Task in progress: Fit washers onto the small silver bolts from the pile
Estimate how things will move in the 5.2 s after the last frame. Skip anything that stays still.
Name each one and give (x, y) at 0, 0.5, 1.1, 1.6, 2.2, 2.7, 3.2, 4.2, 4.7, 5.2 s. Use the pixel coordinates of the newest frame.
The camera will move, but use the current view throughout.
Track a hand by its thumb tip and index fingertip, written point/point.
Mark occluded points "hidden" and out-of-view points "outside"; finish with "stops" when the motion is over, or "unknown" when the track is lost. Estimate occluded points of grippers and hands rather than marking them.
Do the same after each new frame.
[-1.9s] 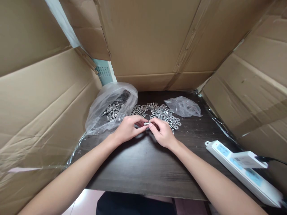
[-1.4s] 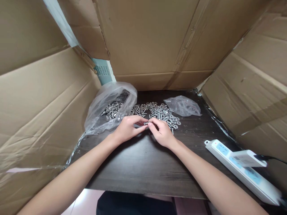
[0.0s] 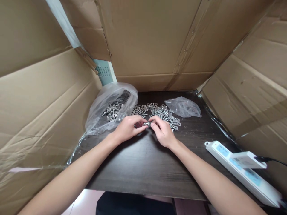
right hand: (152, 123)/(149, 124) (153, 125)/(149, 124) (153, 124)/(148, 123) (152, 125)/(148, 124) (148, 127)/(147, 127) (149, 127)/(148, 129) (150, 124)/(153, 131) (151, 125)/(150, 129) (149, 124)/(150, 131) (149, 125)/(149, 128)

